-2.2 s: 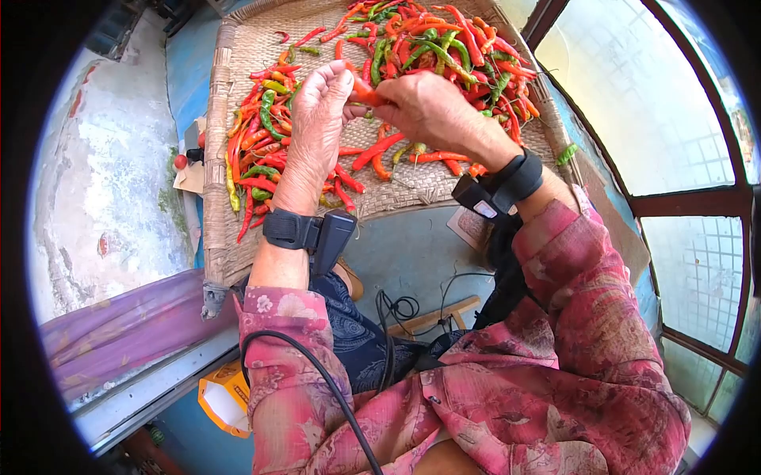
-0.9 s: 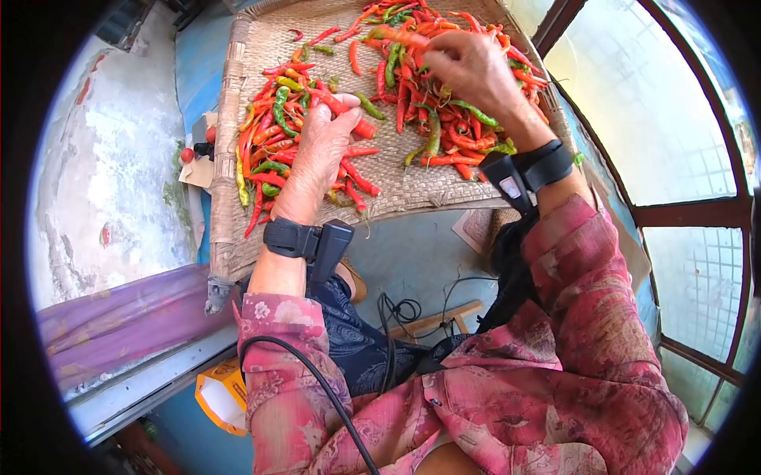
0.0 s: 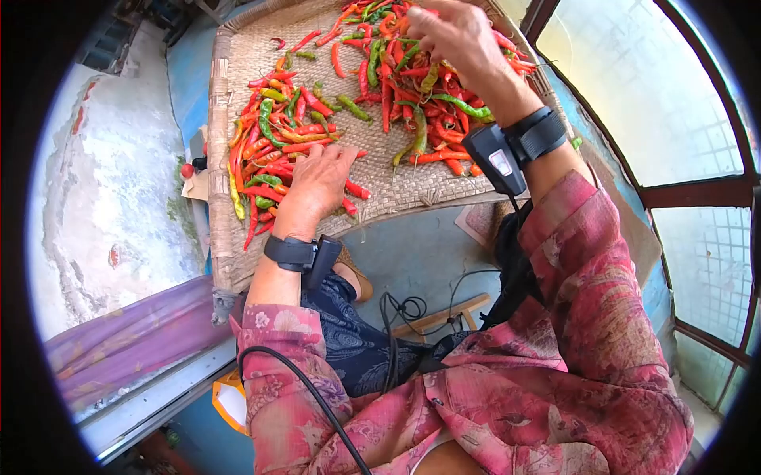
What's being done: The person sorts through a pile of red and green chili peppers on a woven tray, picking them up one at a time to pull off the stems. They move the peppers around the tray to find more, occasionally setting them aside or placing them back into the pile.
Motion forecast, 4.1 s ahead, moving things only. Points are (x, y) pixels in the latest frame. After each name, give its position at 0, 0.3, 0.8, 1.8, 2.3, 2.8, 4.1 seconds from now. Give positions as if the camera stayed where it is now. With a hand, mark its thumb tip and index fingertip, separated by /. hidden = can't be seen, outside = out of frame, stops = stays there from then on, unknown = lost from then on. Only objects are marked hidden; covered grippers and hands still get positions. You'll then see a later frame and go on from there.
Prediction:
left hand: (335, 177)/(351, 151) (334, 148)/(342, 136) (339, 108)/(341, 99) (280, 94)/(296, 96) (341, 101)/(347, 75) (323, 129)/(328, 111) (285, 115)/(288, 93)
right hand: (408, 20)/(409, 18) (382, 60)/(385, 57) (342, 127)/(342, 106) (358, 96)/(375, 101) (357, 99)/(374, 103) (386, 28)/(382, 42) (373, 49)/(387, 47)

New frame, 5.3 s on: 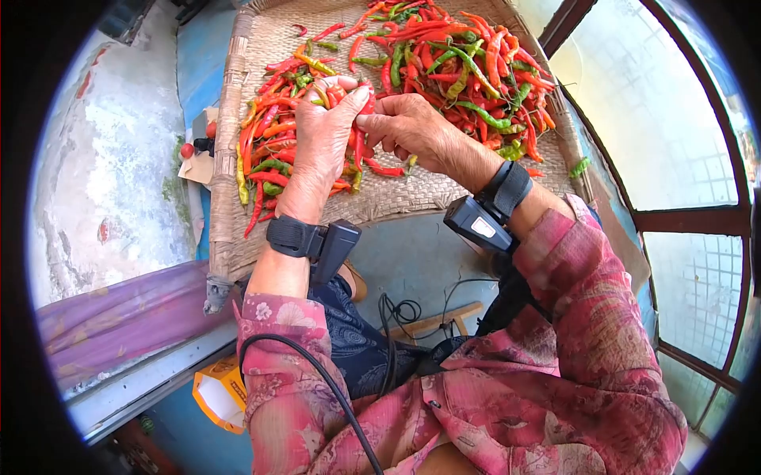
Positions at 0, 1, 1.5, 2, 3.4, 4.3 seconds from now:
wrinkled green chili pepper: (355, 115) (355, 115) (355, 115) (355, 115) (355, 115) (364, 93)
small green chili pepper: hidden (366, 93) (432, 27) hidden hidden hidden
handful of red chili peppers: (352, 119) (351, 137) (340, 130) (357, 137) (349, 151) hidden
left hand: (363, 88)/(355, 83) (344, 79)/(353, 79) (320, 77)/(329, 70) (331, 80)/(329, 68) (333, 82)/(328, 67) (354, 114)/(350, 112)
right hand: (353, 120)/(369, 136) (381, 93)/(393, 102) (415, 46)/(408, 80) (365, 110)/(383, 116) (349, 149)/(364, 152) (394, 104)/(401, 112)

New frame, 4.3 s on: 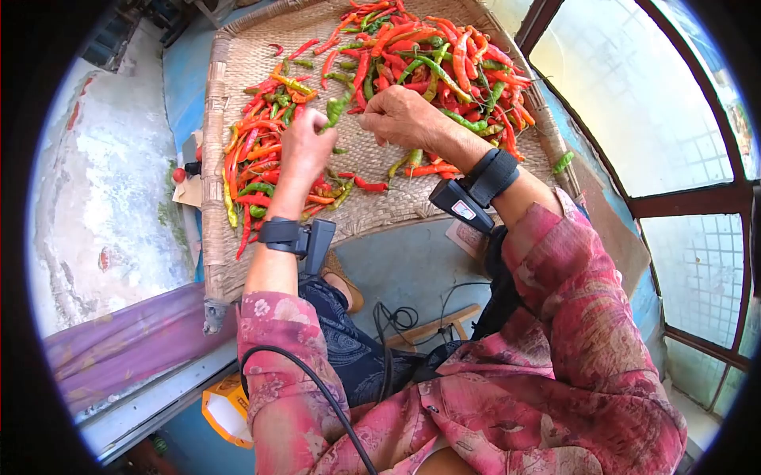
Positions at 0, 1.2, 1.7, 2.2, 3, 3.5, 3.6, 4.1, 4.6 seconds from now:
orange chili pepper: hidden hidden hidden hidden (322, 176) (357, 186) (358, 218) stops
curved red chili pepper: (369, 184) (378, 190) (348, 127) hidden hidden hidden hidden hidden hidden
wrinkled green chili pepper: (334, 112) (379, 42) hidden hidden hidden hidden hidden hidden hidden
handful of red and orange chili peppers: hidden hidden hidden hidden (307, 130) (317, 132) (295, 132) (287, 129) (267, 133)
left hand: (330, 131)/(326, 130) (365, 195)/(373, 181) (344, 148)/(338, 129) (321, 193)/(332, 164) (313, 116)/(310, 104) (330, 117)/(319, 104) (301, 109)/(292, 99) (273, 102)/(280, 91) (259, 110)/(259, 106)
right hand: (365, 119)/(373, 126) (391, 41)/(388, 60) (340, 143)/(343, 141) (360, 87)/(356, 100) (326, 153)/(326, 137) (347, 138)/(348, 127) (351, 132)/(350, 123) (362, 72)/(372, 57) (347, 103)/(352, 112)

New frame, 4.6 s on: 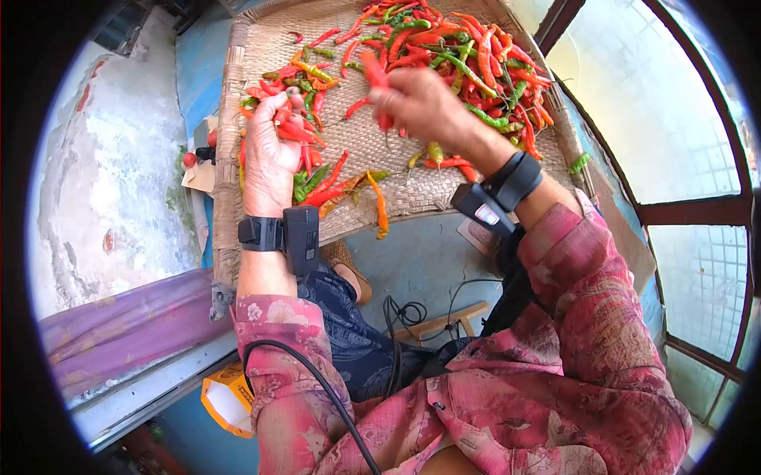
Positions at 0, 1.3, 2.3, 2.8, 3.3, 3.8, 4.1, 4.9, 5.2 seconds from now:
handful of red and orange chili peppers: (289, 116) (331, 120) (351, 131) (347, 145) (358, 153) (357, 134) (335, 130) hidden hidden
left hand: (283, 93)/(282, 89) (336, 96)/(336, 90) (356, 94)/(351, 89) (355, 101)/(358, 99) (359, 98)/(375, 103) (326, 84)/(361, 82) (303, 86)/(338, 88) (362, 189)/(378, 167) (363, 172)/(367, 158)
right hand: (376, 90)/(378, 99) (420, 38)/(420, 47) (353, 113)/(372, 122) (416, 35)/(409, 58) (403, 48)/(400, 59) (349, 135)/(366, 128) (401, 44)/(395, 60) (403, 47)/(395, 66) (379, 90)/(386, 102)

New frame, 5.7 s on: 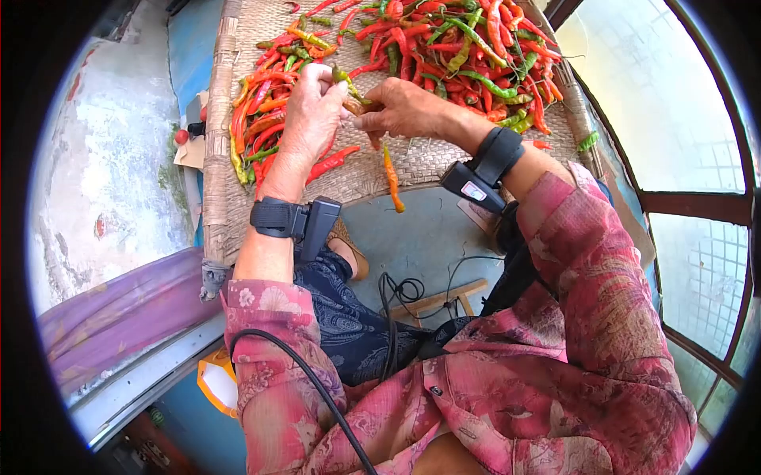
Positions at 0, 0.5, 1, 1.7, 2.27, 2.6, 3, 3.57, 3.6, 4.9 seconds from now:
orange chili pepper: (391, 178) (391, 178) (391, 178) (396, 173) (518, 265) (427, 105) (411, 49) hidden hidden hidden
long red chili pepper: (332, 160) (332, 160) (332, 160) (332, 160) (332, 160) (337, 157) (342, 154) hidden hidden (366, 107)
slender red chili pepper: (330, 136) (330, 136) (330, 136) (330, 136) (330, 136) (330, 136) (330, 136) (343, 135) (344, 133) (356, 86)
left hand: (345, 81)/(337, 80) (364, 97)/(362, 94) (417, 239)/(419, 225) (428, 220)/(428, 220) (420, 217)/(429, 212) (401, 110)/(399, 107) (335, 155)/(327, 131) (329, 147)/(321, 139) (330, 147)/(322, 140) (342, 58)/(347, 57)
right hand: (356, 125)/(373, 133) (440, 11)/(436, 5) (405, 93)/(407, 90) (365, 99)/(361, 91) (467, 59)/(478, 61) (422, 109)/(420, 93) (431, 62)/(439, 57) (413, 90)/(425, 90) (413, 91)/(425, 91) (364, 124)/(366, 120)

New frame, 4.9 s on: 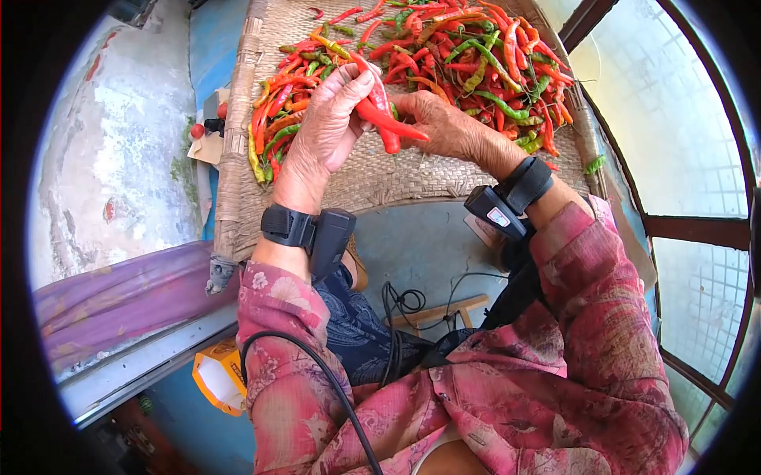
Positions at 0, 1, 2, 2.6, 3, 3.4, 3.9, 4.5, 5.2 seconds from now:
long red chili pepper: (388, 121) (378, 106) hidden hidden hidden hidden hidden hidden hidden
handful of red and green chili peppers: hidden hidden (322, 114) (349, 112) (341, 110) (325, 105) (360, 102) stops
left hand: (368, 71)/(372, 70) (344, 75)/(356, 77) (323, 117)/(310, 103) (358, 95)/(354, 83) (342, 83)/(337, 77) (325, 83)/(318, 74) (367, 88)/(370, 81) (347, 80)/(367, 86) (364, 89)/(374, 83)
right hand: (383, 136)/(384, 133) (402, 89)/(410, 68) (416, 86)/(420, 83) (387, 106)/(391, 96) (394, 110)/(390, 90) (420, 93)/(422, 87) (383, 107)/(394, 108) (407, 106)/(407, 101) (373, 112)/(385, 110)

